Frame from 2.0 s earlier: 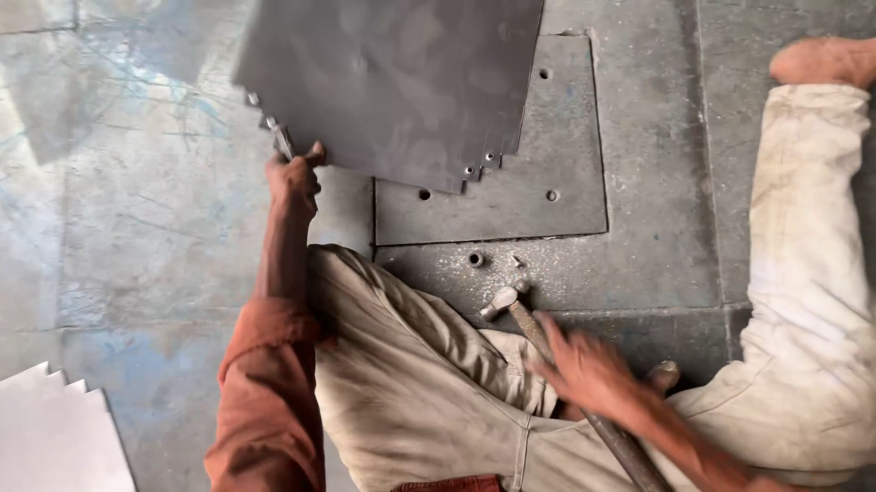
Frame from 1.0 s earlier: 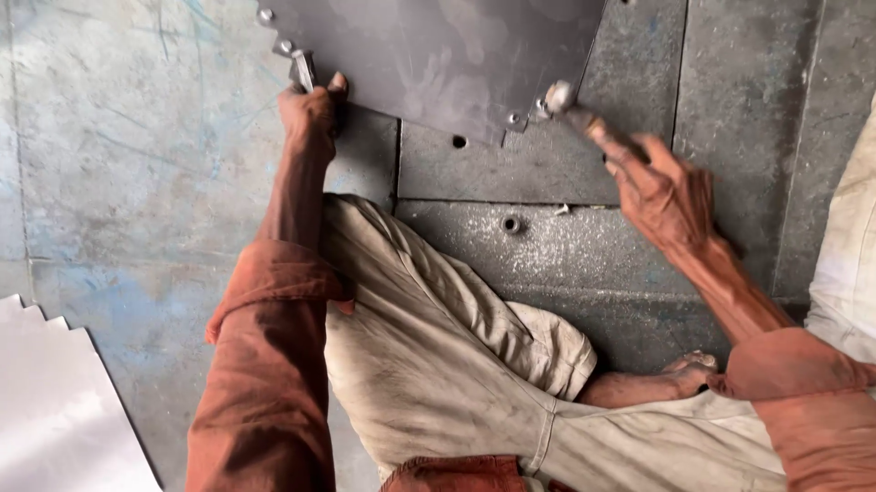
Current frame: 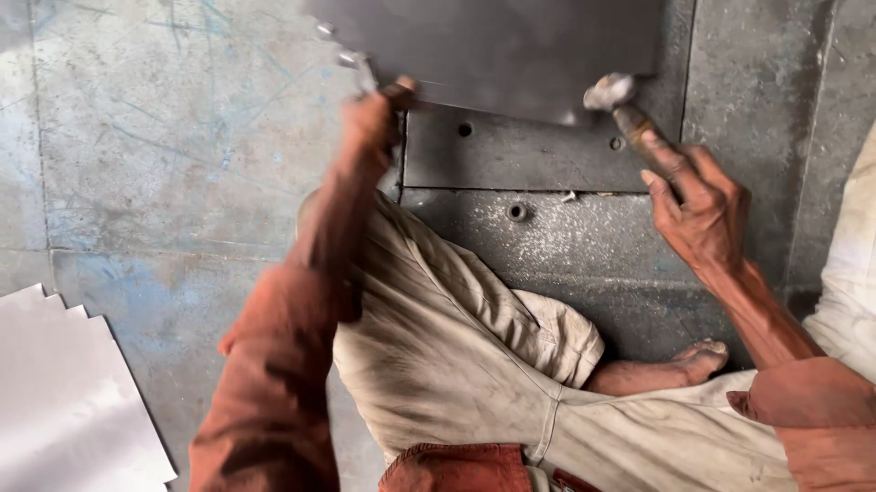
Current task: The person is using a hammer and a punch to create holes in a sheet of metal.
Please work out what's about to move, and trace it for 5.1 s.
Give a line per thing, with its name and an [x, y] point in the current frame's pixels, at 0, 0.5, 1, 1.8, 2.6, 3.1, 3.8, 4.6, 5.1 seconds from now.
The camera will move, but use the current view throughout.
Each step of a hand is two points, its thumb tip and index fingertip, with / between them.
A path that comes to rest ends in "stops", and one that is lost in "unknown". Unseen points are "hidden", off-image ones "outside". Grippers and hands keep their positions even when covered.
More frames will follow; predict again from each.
stack of notched metal sheets: [493, 48] [655, 73] [635, 77] [635, 77] [635, 77] [635, 77] [628, 73] [651, 37] [646, 45]
ball-peen hammer: [660, 157] [649, 174] [634, 196] [635, 177] [613, 166] [612, 266] [579, 308] stops
tapered steel punch: [370, 82] [481, 157] [482, 160] [486, 162] [491, 160] [475, 117] [629, 203] hidden hidden
left hand: [396, 87]/[395, 104] [475, 124]/[493, 111] [456, 139]/[501, 93] [450, 148]/[479, 119] [450, 153]/[452, 156] [475, 133]/[493, 118] [507, 91]/[514, 103] [531, 80]/[521, 77] [540, 75]/[541, 74]
right hand: [641, 173]/[636, 141] [639, 196]/[639, 150] [619, 202]/[616, 170] [626, 189]/[615, 162] [594, 178]/[598, 147] [592, 237]/[592, 198] [646, 199]/[633, 195] [603, 149]/[589, 142] [602, 151]/[588, 143]

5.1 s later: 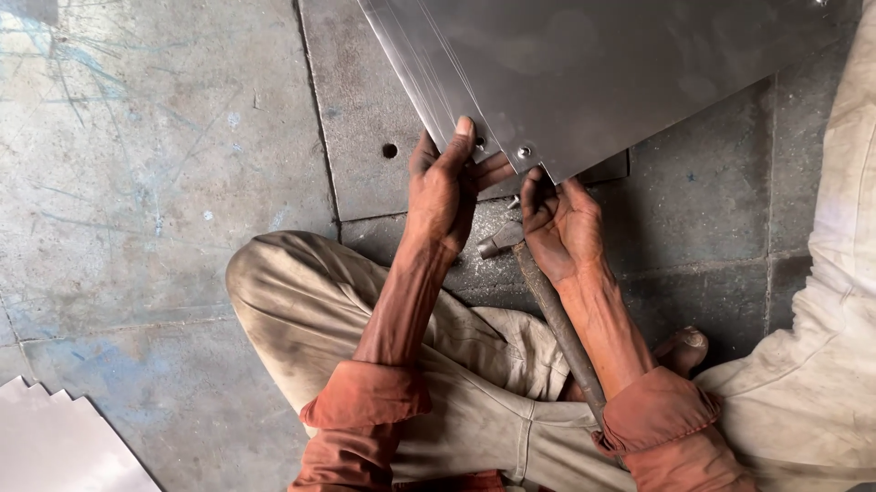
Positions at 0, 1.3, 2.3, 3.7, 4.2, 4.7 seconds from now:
stack of notched metal sheets: [582, 66] [584, 86] [544, 91] [574, 85] [574, 85] hidden
ball-peen hammer: [564, 335] [564, 335] [564, 335] [569, 173] [562, 196] [597, 256]
tapered steel punch: hidden hidden [597, 171] [585, 181] [579, 211] [605, 218]
left hand: [463, 121]/[468, 110] [473, 127]/[474, 112] [424, 136]/[404, 136] unknown
right hand: [564, 171]/[546, 165] [568, 174]/[549, 164] [622, 160]/[606, 165] [566, 193]/[565, 144] [558, 188]/[566, 147] [571, 236]/[575, 193]

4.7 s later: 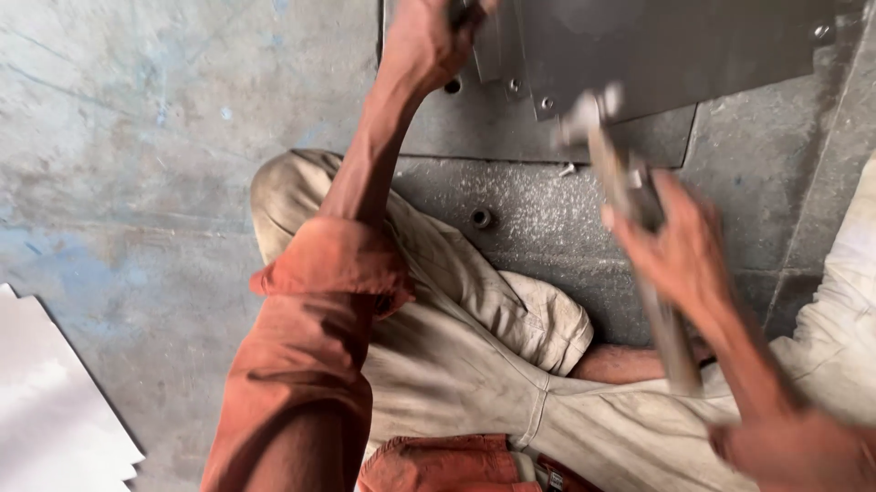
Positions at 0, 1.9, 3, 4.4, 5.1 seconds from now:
ball-peen hammer: [637, 232] [596, 344] [596, 344] [596, 344] [671, 321]
tapered steel punch: [646, 198] hidden outside [639, 236] [501, 14]
small metal ring die: [480, 219] hidden [508, 110] hidden hidden
right hand: [606, 213]/[623, 170] outside [505, 126]/[513, 86] [646, 246]/[654, 217] [651, 315]/[659, 264]

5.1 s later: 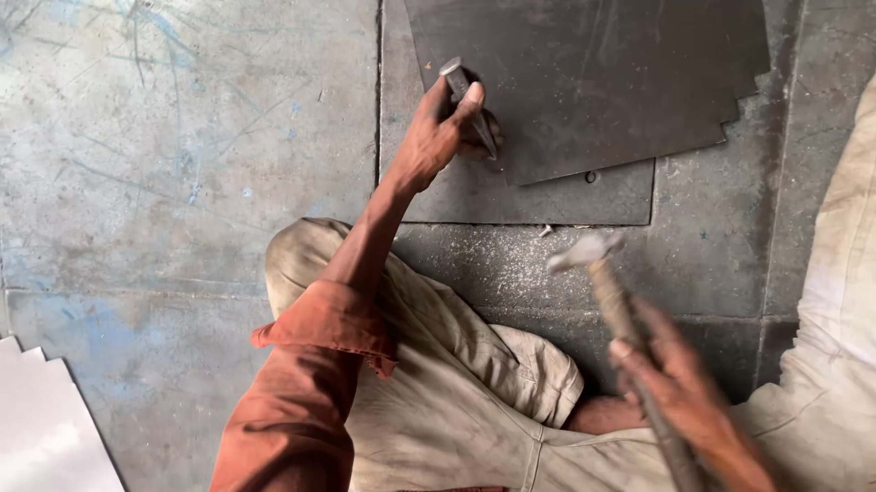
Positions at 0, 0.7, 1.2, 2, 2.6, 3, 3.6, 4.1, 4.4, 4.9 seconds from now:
ball-peen hammer: [637, 355] [809, 174] [573, 398] [573, 398] [573, 398] [573, 398] [573, 398] [737, 212] [591, 360] [590, 367]
tapered steel punch: [472, 109] [498, 126] [537, 161] [398, 53] [414, 63] [424, 70] [496, 116] [510, 131] [463, 87] [365, 101]
small silver rivet: [547, 230] [547, 230] [547, 230] [528, 189] [509, 150] [499, 154] [546, 253] [578, 286] [542, 230] [495, 158]
left hand: [475, 87]/[476, 89] [514, 134]/[505, 120] [526, 141]/[532, 137] [401, 28]/[412, 37] [403, 34]/[414, 50] [409, 37]/[423, 48] [511, 115]/[508, 86] [518, 145]/[524, 105] [489, 119]/[488, 104] [361, 52]/[369, 62]
right hand: [616, 349]/[623, 304] [713, 202]/[736, 169] [564, 281]/[575, 264] [472, 108]/[474, 82] [498, 152]/[498, 140] [493, 150]/[507, 142] [554, 273]/[582, 267] [612, 249]/[630, 215] [579, 288]/[579, 247] [519, 149]/[514, 144]

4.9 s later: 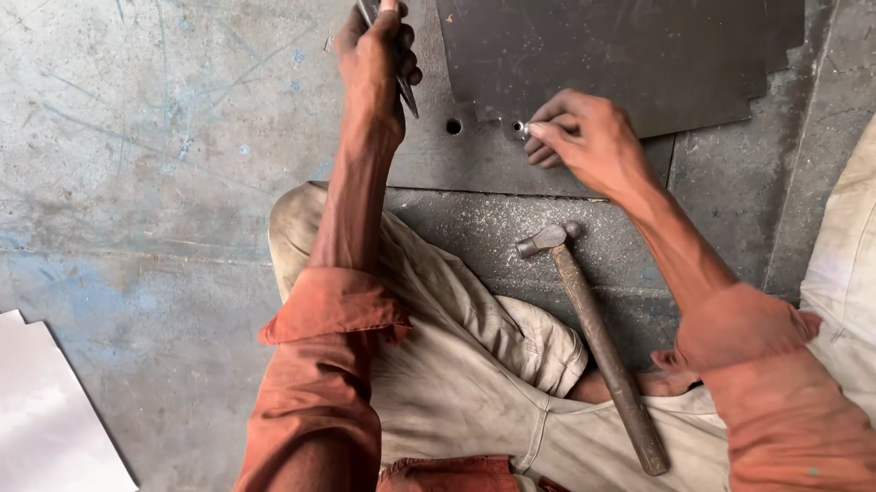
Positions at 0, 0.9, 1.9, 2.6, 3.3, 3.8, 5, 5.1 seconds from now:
stack of notched metal sheets: [616, 61] [616, 61] [649, 91] [647, 73] [647, 73] [647, 73] [691, 79] [677, 67]
ball-peen hammer: [605, 348] [605, 348] [605, 348] [778, 228] [668, 152] [576, 386] stops
tapered steel punch: [390, 57] [431, 41] [445, 57] [526, 87] [532, 105] [419, 24] [482, 63] [444, 38]
small metal ring die: hidden hidden hidden hidden hidden hidden [527, 145] [506, 169]
small silver rivet: [526, 130] [523, 125] [543, 146] [543, 146] [543, 146] [543, 146] [604, 121] [555, 94]
left hand: [390, 1]/[398, 13] [447, 32]/[432, 24] [483, 90]/[460, 88] [535, 85]/[529, 69] [544, 116]/[532, 106] outside [523, 57]/[506, 79] [462, 19]/[451, 41]
right hand: [552, 121]/[546, 115] [534, 122]/[553, 116] [624, 176]/[608, 196] [698, 288]/[716, 243] [701, 207]/[698, 195] [561, 154]/[547, 136] [523, 158]/[538, 133] [520, 166]/[525, 146]

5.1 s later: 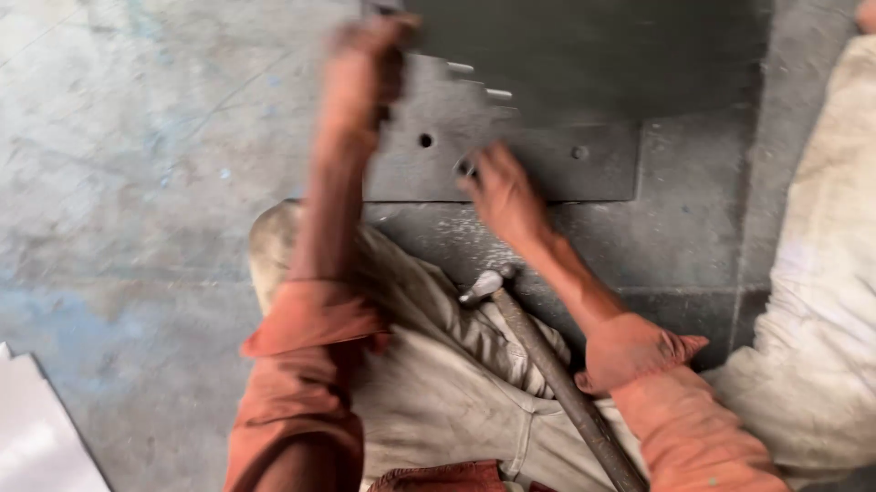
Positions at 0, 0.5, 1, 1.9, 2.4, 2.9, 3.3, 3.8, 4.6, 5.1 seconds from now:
stack of notched metal sheets: [589, 55] [415, 47] [417, 60] stops
ball-peen hammer: [558, 383] [558, 383] [558, 383] [689, 290] [804, 175] [571, 354] stops
tapered steel punch: [386, 48] [140, 27] [275, 21] [546, 83] [549, 122] [559, 145] [402, 18] [423, 7] [489, 45] [507, 74]
small metal ring die: [467, 169] [545, 142] hidden hidden hidden hidden hidden hidden hidden hidden
small silver rivet: [500, 93] [270, 79] [293, 133] stops
small silver rivet: hidden [595, 138] [583, 111] [569, 126] [572, 127] [575, 128] [577, 129] [530, 129] [502, 151] [502, 151]
left hand: [400, 28]/[393, 50] outside/[139, 6] [308, 33]/[304, 12] [558, 93]/[565, 55] [561, 138]/[560, 107] [548, 130]/[565, 115] [400, 1]/[411, 4] outside [498, 39]/[503, 29] [507, 59]/[514, 64]
right hand: [479, 166]/[483, 146] [590, 117]/[577, 110] [577, 94]/[572, 107] [641, 313]/[667, 277] [718, 267]/[738, 224] [597, 208]/[606, 206] [578, 138]/[581, 129] [533, 126]/[549, 121] [553, 107]/[545, 126] [572, 266]/[596, 249]

